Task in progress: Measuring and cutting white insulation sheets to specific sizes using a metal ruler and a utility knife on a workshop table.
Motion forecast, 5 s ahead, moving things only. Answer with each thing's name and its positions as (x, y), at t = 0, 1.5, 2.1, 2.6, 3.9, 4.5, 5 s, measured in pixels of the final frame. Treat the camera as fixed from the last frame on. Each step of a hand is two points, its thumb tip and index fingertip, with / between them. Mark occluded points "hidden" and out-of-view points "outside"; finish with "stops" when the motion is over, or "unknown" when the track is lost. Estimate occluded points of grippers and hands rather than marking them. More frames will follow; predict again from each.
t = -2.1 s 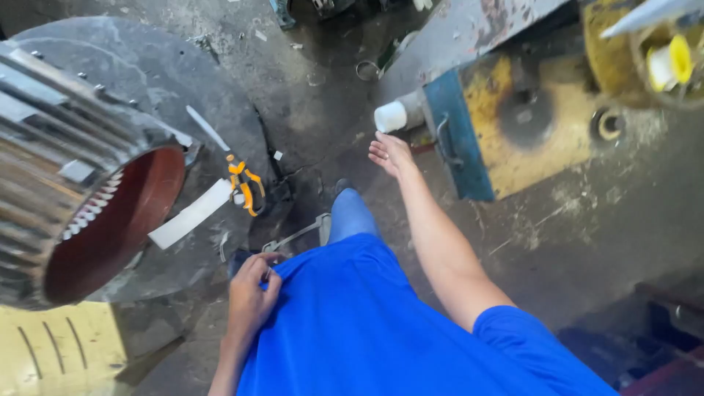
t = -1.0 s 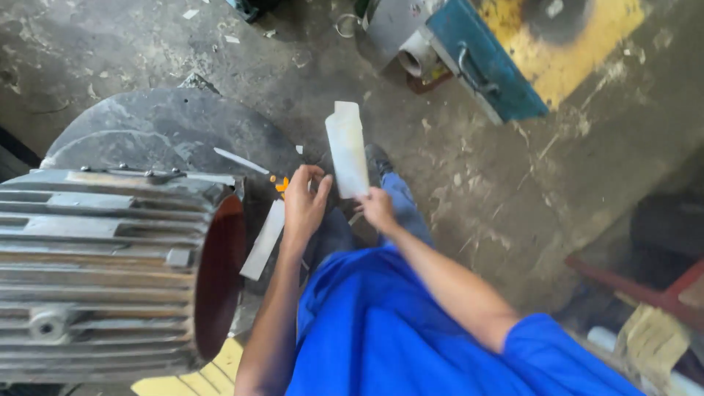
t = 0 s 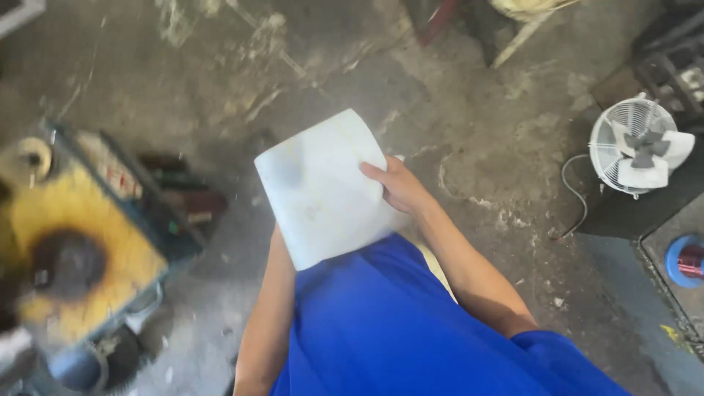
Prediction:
white insulation sheet with faint yellow lines: (328, 187) outside outside outside outside outside outside
left hand: (296, 165)/(326, 178) outside outside outside outside outside outside
right hand: (358, 168)/(353, 160) outside outside outside outside outside outside

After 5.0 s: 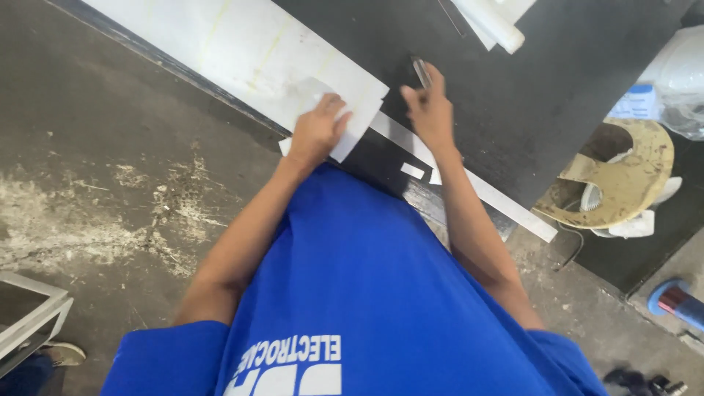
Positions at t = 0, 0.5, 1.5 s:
white insulation sheet with faint yellow lines: (248, 49) (232, 35) outside
utility knife: (422, 75) (430, 84) (461, 84)
narrow white paper strip: (286, 146) (223, 133) (61, 98)
right hand: (403, 89)/(424, 64) (360, 110)/(362, 103) (461, 80)/(472, 77)

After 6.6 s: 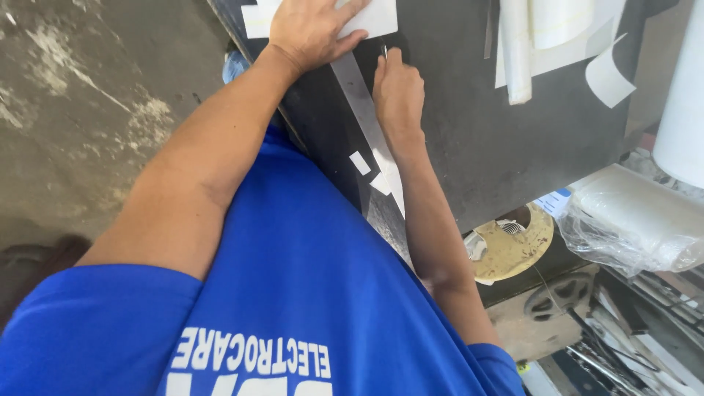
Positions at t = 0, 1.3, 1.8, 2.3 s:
white insulation sheet with faint yellow lines: (368, 15) outside outside outside
utility knife: (385, 54) (368, 31) (372, 19) (368, 37)
left hand: (362, 30)/outside (326, 24)/(324, 25) (330, 18)/(334, 20) (332, 18)/(342, 6)
right hand: (382, 58)/(387, 71) (346, 14)/(350, 18) (363, 17)/(376, 4) (341, 21)/outside

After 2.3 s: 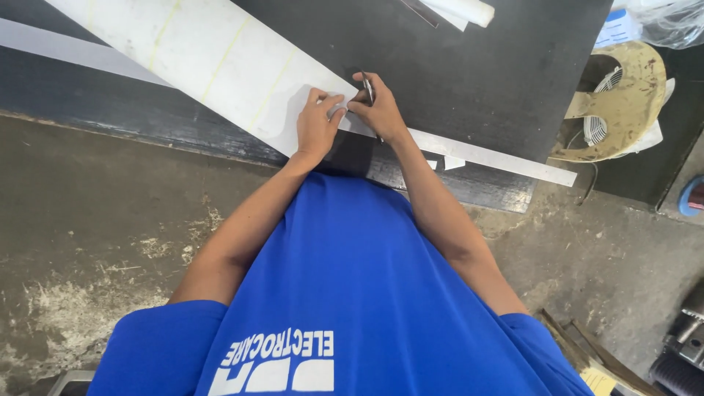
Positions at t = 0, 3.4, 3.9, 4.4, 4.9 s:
white insulation sheet with faint yellow lines: (215, 57) hidden hidden (377, 72) (333, 60)
utility knife: (370, 97) (384, 100) (393, 106) (433, 97) (402, 106)
right hand: (350, 106)/(353, 78) (388, 105)/(398, 105) (396, 111)/(406, 111) (421, 100)/(427, 105) (387, 96)/(387, 91)

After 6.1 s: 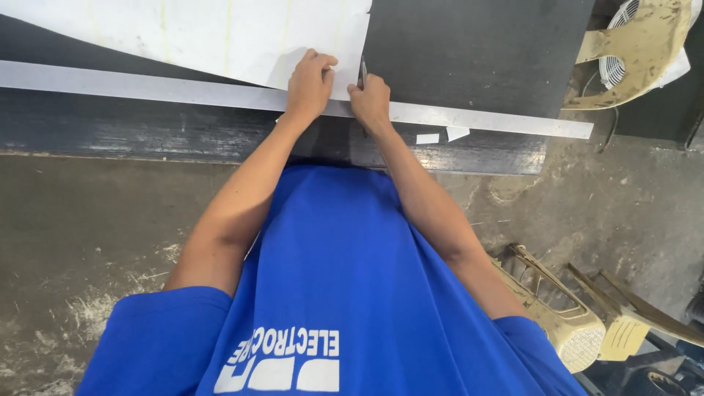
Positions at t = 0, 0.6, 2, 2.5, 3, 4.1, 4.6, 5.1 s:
white insulation sheet with faint yellow lines: (209, 33) (212, 29) (228, 38) (236, 49) (286, 90) (266, 87) (270, 84) (285, 89)
long metal ruler: (225, 95) (219, 93) hidden hidden (273, 127) (277, 76) (270, 84) (270, 84)
utility knife: (362, 84) (413, 122) hidden hidden (638, 215) (612, 86) (491, 90) (443, 122)
narrow white paper strip: hidden hidden (314, 129) (205, 119) (68, 106) hidden hidden (160, 188)
left hand: (328, 70)/(336, 63) (281, 74)/(286, 68) (376, 85)/(353, 89) outside (121, 79)/(116, 71) (193, 134)/(140, 128) (171, 123)/(130, 118) (149, 115)/(137, 122)
right hand: (353, 87)/(359, 94) (389, 109)/(391, 119) unknown

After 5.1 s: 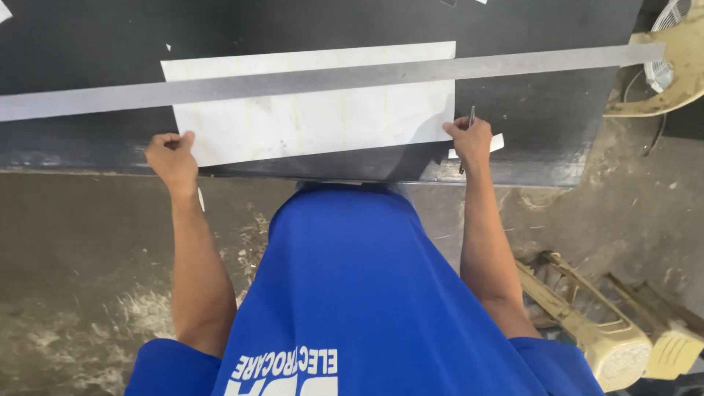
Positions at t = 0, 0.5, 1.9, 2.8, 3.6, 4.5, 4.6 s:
white insulation sheet with faint yellow lines: (313, 105) (299, 121) stops
utility knife: (469, 132) (448, 170) stops
narrow white paper strip: (200, 198) hidden (100, 114) (46, 87) hidden hidden hidden
left hand: (191, 132)/(180, 138) (173, 139)/(162, 142) (129, 68)/(136, 40) (145, 75)/(150, 78) (136, 81)/(135, 78) (144, 71)/(133, 81) (143, 89)/(139, 86)
right hand: (448, 124)/(454, 124) (426, 160)/(434, 161) (433, 154)/(435, 157) (433, 151)/(433, 157) (436, 153)/(434, 161) stops

